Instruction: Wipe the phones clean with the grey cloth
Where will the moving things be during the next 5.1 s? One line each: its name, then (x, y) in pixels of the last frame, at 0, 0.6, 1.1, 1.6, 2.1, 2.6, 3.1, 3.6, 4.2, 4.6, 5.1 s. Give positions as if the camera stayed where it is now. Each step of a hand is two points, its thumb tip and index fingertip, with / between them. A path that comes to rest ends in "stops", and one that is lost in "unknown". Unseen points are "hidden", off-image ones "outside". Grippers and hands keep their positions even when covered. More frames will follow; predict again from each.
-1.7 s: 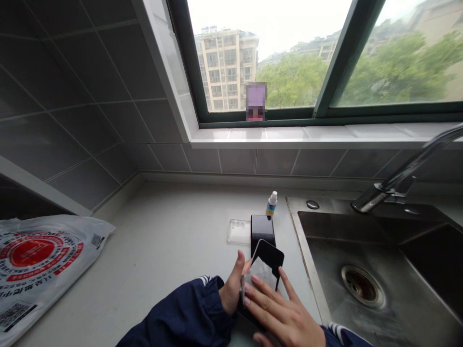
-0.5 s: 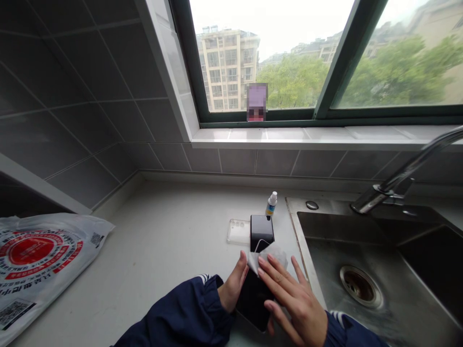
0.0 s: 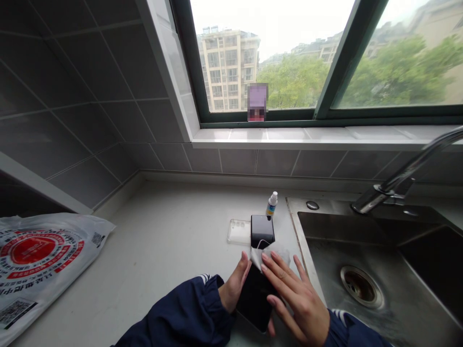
grey cloth: (269, 258) (273, 255) (273, 255) (273, 256) (272, 255) (272, 255) (273, 255) (273, 255) (274, 252) (271, 256) (258, 273)
left hand: (246, 250)/(275, 255) (244, 251)/(276, 252) (245, 252)/(277, 254) (247, 251)/(279, 255) (245, 251)/(277, 254) (244, 253)/(276, 253) (244, 253)/(276, 252) (244, 253)/(277, 253) (248, 254)/(279, 255) (248, 254)/(277, 254) (236, 247)/(269, 260)
right hand: (274, 294)/(263, 267) (278, 286)/(268, 260) stops

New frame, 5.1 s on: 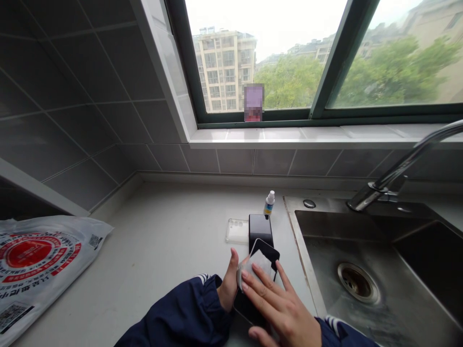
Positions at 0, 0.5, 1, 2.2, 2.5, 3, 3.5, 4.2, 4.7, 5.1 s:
black smartphone with silver edge: (258, 280) (254, 272) (256, 283) (256, 282) (254, 272) (250, 269) (253, 280) (254, 284) stops
grey cloth: (255, 271) (248, 291) (266, 270) (257, 267) (255, 276) (247, 286) (263, 262) (265, 250) stops
left hand: (234, 246)/(267, 258) (232, 241)/(268, 248) (240, 247)/(272, 256) (235, 247)/(269, 264) (230, 244)/(261, 248) (227, 240)/(264, 248) (238, 246)/(268, 248) (242, 253)/(271, 254) stops
right hand: (252, 329)/(243, 287) (254, 336)/(243, 310) (279, 297)/(262, 288) (250, 346)/(243, 280) outside/(238, 294) (253, 344)/(242, 308) (275, 296)/(261, 273) (263, 297)/(261, 257) (269, 289)/(260, 260) (272, 288)/(261, 261)

